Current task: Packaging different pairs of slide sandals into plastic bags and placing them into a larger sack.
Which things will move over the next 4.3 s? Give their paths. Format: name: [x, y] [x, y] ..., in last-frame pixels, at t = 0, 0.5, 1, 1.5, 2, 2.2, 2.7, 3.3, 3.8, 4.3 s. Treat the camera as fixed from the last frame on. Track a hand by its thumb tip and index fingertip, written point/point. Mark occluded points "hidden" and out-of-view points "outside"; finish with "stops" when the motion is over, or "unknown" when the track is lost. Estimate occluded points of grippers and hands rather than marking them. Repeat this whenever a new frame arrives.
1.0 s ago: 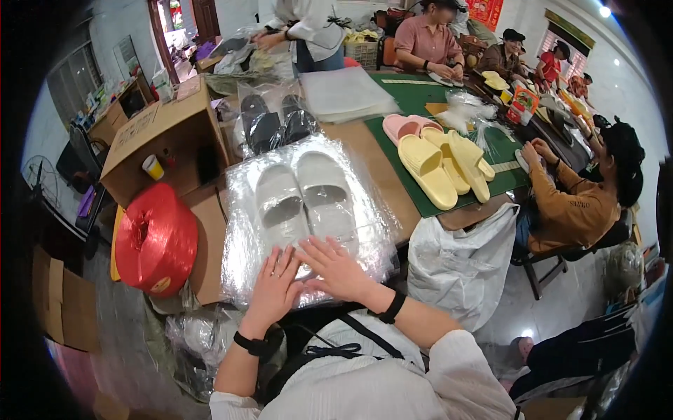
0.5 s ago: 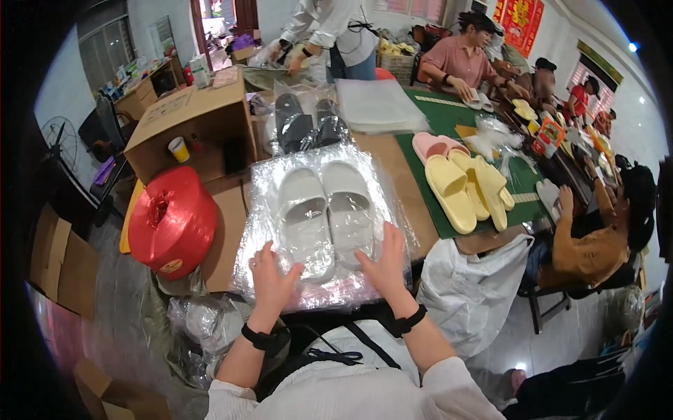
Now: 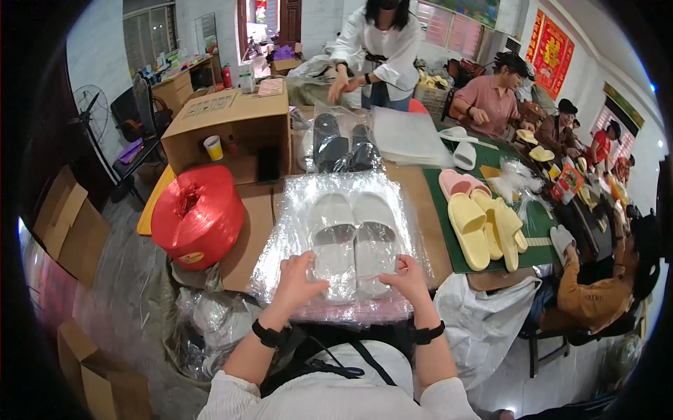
bagged pair of light grey slide sandals: [353, 244] [356, 214] [305, 236] [194, 331] [217, 335] [202, 337] [184, 329] [188, 349] [165, 339] hidden
large green woven sack: [208, 328] [208, 328] [208, 328] [208, 328] [208, 328] [200, 329] [164, 342] [182, 333] [186, 337] [188, 331]
left hand: [326, 286]/[312, 257] [318, 274]/[309, 249] [284, 309]/[287, 286] [166, 355]/[166, 339] [209, 359]/[219, 359] [177, 338]/[168, 338] [135, 351]/[136, 343] [157, 353]/[157, 349] [116, 342]/[115, 339] [172, 346]/[162, 326]
right hand: [381, 279]/[394, 266] [392, 275]/[407, 249] [334, 308]/[345, 276] [288, 370]/[277, 352] [262, 355]/[235, 339] [255, 355]/[217, 342] [233, 354]/[202, 338] [225, 359]/[206, 341] [266, 345]/[247, 315] [246, 361]/[227, 337]

